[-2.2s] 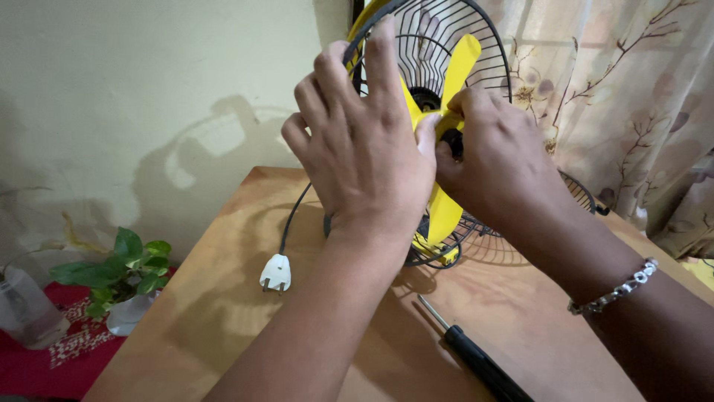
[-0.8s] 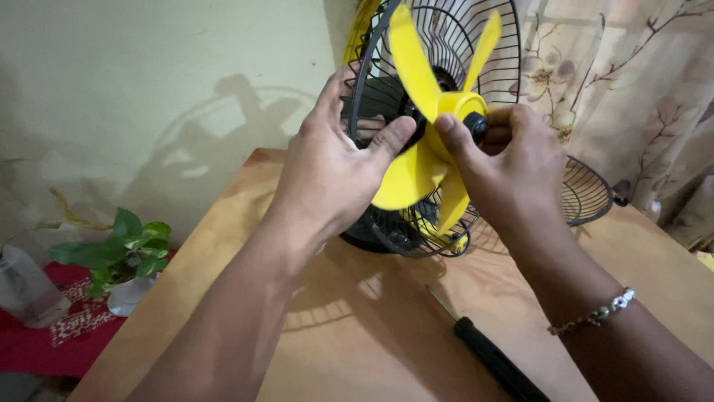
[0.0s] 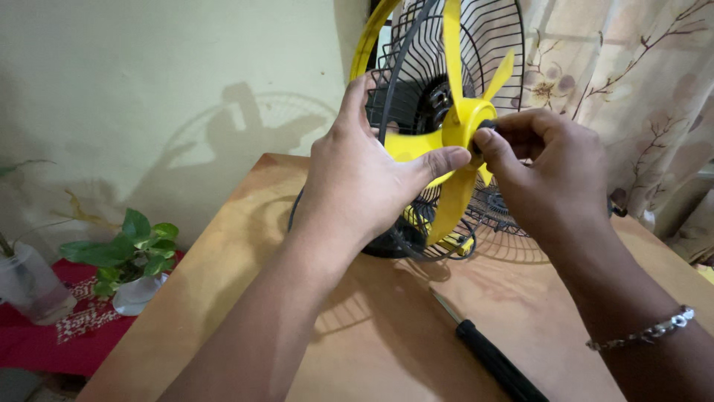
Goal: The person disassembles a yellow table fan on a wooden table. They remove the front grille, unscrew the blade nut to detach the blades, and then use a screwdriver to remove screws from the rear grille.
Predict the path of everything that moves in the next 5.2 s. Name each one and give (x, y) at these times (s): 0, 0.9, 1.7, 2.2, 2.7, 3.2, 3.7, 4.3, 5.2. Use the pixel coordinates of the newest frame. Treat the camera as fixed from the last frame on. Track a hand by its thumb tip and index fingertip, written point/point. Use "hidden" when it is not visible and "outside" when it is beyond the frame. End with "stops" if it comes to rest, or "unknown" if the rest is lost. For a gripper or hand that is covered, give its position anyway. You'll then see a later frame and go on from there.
left hand: (469, 159)/(369, 79) (455, 143)/(368, 76) (407, 140)/(357, 75) (406, 143)/(357, 75) (422, 133)/(358, 72) (408, 129)/(362, 72) (404, 138)/(358, 74) (403, 139)/(351, 71) (406, 140)/(357, 77)
right hand: (482, 135)/(493, 127) (487, 143)/(501, 118) (496, 132)/(499, 110) (482, 143)/(502, 130) (479, 138)/(502, 134) (486, 147)/(486, 114) (475, 135)/(498, 129) (494, 121)/(496, 135) (487, 132)/(508, 113)

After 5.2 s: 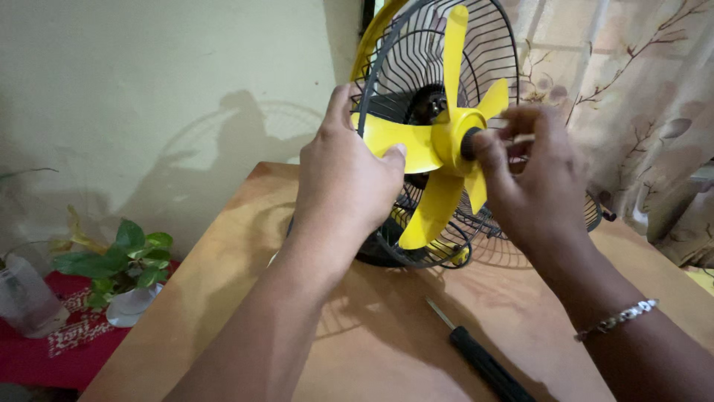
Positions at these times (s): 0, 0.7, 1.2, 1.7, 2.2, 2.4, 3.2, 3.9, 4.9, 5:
black blade nut: (472, 144) (471, 142) (482, 139) (476, 139) (492, 146) hidden hidden hidden (569, 291) (569, 291)
left hand: (398, 149)/(350, 89) (395, 149)/(351, 88) (398, 150)/(351, 86) (399, 150)/(348, 84) (398, 149)/(345, 88) (404, 150)/(338, 83) (420, 169)/(335, 130) (366, 213)/(357, 170) (365, 207)/(352, 186) (363, 201)/(348, 184)
right hand: (477, 142)/(497, 123) (473, 148)/(494, 120) (465, 132)/(488, 132) (465, 152)/(478, 126) (471, 143)/(486, 134) (523, 153)/(527, 140) (556, 288)/(566, 283) (421, 170)/(480, 95) (441, 186)/(449, 115) (434, 177)/(481, 111)

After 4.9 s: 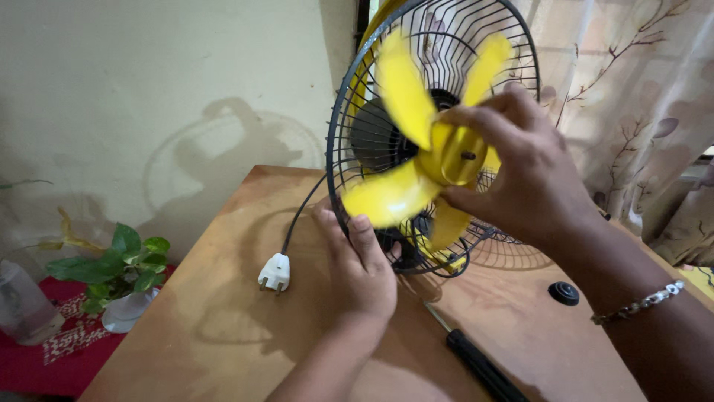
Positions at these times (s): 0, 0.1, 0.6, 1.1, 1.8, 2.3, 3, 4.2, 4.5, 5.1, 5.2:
yellow fan blade assembly: (456, 152) (457, 154) (454, 149) (453, 151) (465, 152) (447, 146) (466, 150) (483, 154) (489, 144) (493, 149) (496, 152)
left hand: (360, 212)/(346, 191) (358, 206)/(343, 189) (396, 239)/(364, 183) (387, 226)/(373, 200) (386, 225)/(368, 200) (380, 222)/(336, 187) (470, 146)/(401, 94) (479, 157)/(427, 148) (484, 159)/(428, 147) (483, 174)/(426, 142) (476, 173)/(421, 119)
right hand: (434, 190)/(441, 120) (428, 181)/(473, 116) (423, 168)/(492, 127) (418, 177)/(471, 109) (433, 186)/(481, 121) (473, 138)/(452, 128) (462, 152)/(455, 157) (469, 154)/(461, 162) (475, 158)/(468, 159) (486, 170)/(476, 162) (488, 169)/(479, 157)

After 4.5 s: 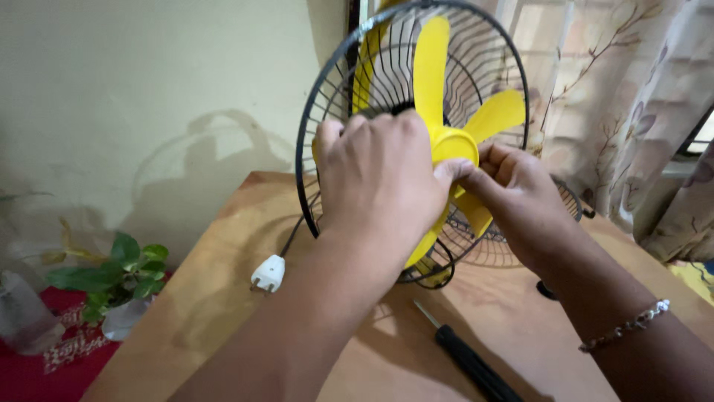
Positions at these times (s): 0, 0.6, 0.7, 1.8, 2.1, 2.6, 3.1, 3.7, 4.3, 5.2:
yellow fan blade assembly: (453, 156) (455, 163) (457, 167) (656, 215) (687, 244) (653, 292) stops
black-handled screwdriver: (462, 354) (462, 354) (462, 354) (462, 354) (462, 354) (462, 354) (462, 354) (491, 331) (576, 105) (563, 21)
table fan body with black rear grille: (415, 133) (415, 133) (415, 133) (411, 156) (414, 156) (415, 153) (412, 157) (412, 157) (412, 153) (412, 164)
left hand: (464, 167)/(410, 157) (463, 182)/(408, 152) (455, 181)/(401, 130) (302, 151)/(306, 126) (290, 147)/(318, 139) (288, 162)/(330, 153) (289, 207)/(332, 188) (291, 177)/(315, 157) (428, 16)/outside (423, 56)/(416, 4)
right hand: (457, 166)/(452, 167) (469, 177)/(460, 169) (470, 176)/(463, 164) (646, 235)/(647, 234) (657, 250)/(659, 250) (655, 251)/(660, 251) (510, 292)/(512, 285) (491, 350)/(492, 331) (536, 142)/(547, 111) (526, 58)/(532, 39)

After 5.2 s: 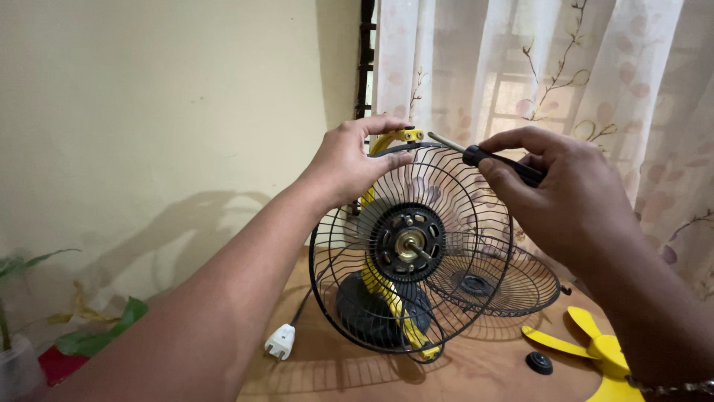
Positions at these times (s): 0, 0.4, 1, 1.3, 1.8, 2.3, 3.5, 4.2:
black-handled screwdriver: (491, 161) (487, 153) (471, 144) (479, 125) (472, 127) (471, 131) (480, 123) (488, 133)
right hand: (484, 171)/(489, 157) (485, 156)/(490, 148) (480, 142)/(491, 155) (466, 127)/(514, 85) (467, 112)/(522, 101) (487, 95)/(495, 95) (486, 93)/(522, 94) (519, 106)/(540, 135)

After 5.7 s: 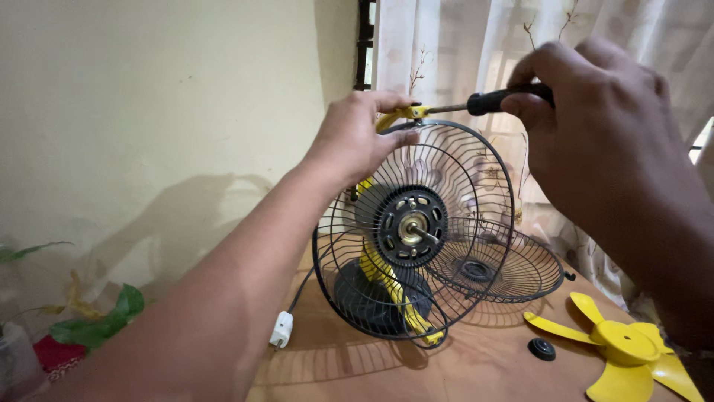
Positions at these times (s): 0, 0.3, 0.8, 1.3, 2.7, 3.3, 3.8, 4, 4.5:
black-handled screwdriver: (499, 102) (500, 95) (496, 101) (500, 94) (502, 96) (507, 94) (495, 82) (505, 80) (501, 85)
right hand: (509, 91)/(524, 84) (505, 95)/(529, 61) (509, 85)/(532, 90) (507, 94)/(530, 60) (523, 87)/(529, 76) (552, 55)/(573, 78) (512, 80)/(519, 57) (557, 21)/(564, 46) (526, 68)/(541, 43)

